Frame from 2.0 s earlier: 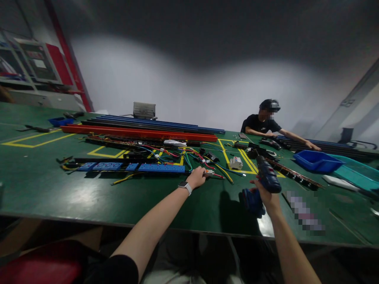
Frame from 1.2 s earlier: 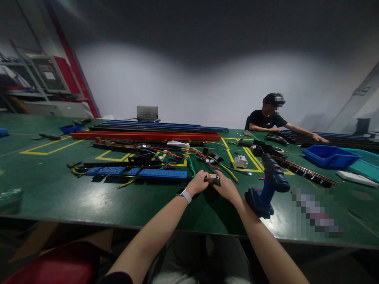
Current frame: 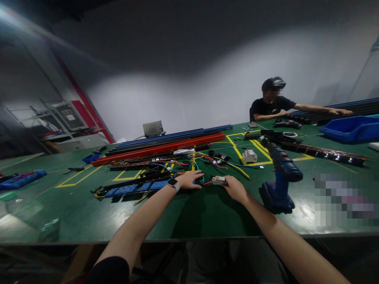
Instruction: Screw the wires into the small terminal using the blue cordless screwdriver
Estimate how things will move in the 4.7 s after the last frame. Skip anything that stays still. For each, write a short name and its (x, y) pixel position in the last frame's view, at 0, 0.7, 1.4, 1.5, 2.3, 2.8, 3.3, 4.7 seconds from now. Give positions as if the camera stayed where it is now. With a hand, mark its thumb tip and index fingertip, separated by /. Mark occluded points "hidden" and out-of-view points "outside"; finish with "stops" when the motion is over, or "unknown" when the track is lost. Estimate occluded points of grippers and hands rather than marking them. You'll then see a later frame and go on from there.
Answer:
blue socket strip: (145, 187) (145, 188) (146, 187) (146, 188) (146, 187) (148, 187) (146, 196) (142, 196)
left hand: (201, 189)/(205, 175) (202, 188)/(203, 176) (202, 190)/(206, 174) (202, 189)/(206, 174) (204, 189)/(207, 178) (204, 189)/(205, 176) (204, 192)/(202, 180) (203, 191)/(196, 182)

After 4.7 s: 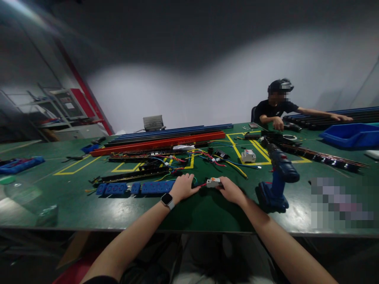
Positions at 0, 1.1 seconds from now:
white terminal breaker with red lead: (214, 182) (201, 187)
blue socket strip: (141, 188) (132, 187)
left hand: (201, 187)/(194, 178) (172, 171)/(175, 168)
right hand: (219, 187)/(218, 184) (206, 191)/(204, 188)

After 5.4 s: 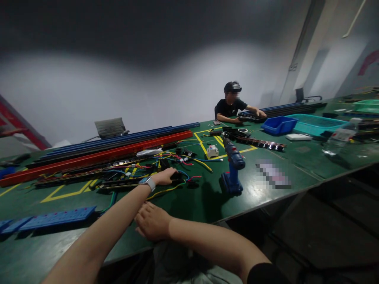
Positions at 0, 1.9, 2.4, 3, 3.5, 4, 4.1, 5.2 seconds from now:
small white terminal breaker: (213, 152) hidden hidden (277, 144) (207, 165) (208, 167) (207, 167) (205, 170)
left hand: (176, 181)/(178, 175) (194, 172)/(193, 174) (194, 172)/(193, 175) (194, 173)/(193, 175) stops

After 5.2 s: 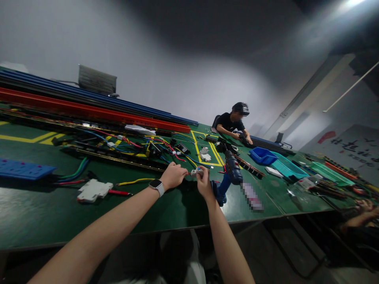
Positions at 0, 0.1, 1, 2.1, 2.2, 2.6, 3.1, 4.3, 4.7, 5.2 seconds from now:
blue cordless screwdriver: (227, 180) (227, 180) (227, 180) (227, 180) (227, 180) (227, 180) (227, 180) (213, 195) stops
small white terminal breaker: (197, 172) (198, 172) (198, 173) (193, 172) (192, 173) (191, 172) (192, 167) (189, 165) stops
left hand: (187, 173)/(186, 175) (188, 174)/(186, 175) (188, 174)/(185, 177) (186, 173)/(185, 172) (186, 173)/(188, 169) (188, 173)/(189, 171) (189, 169)/(187, 167) (188, 165)/(186, 166) stops
right hand: (198, 173)/(199, 167) (196, 175)/(199, 168) (196, 175)/(201, 169) (192, 176)/(194, 168) (192, 175)/(194, 168) (192, 175)/(193, 166) (232, 188)/(242, 184) (205, 185)/(207, 185) stops

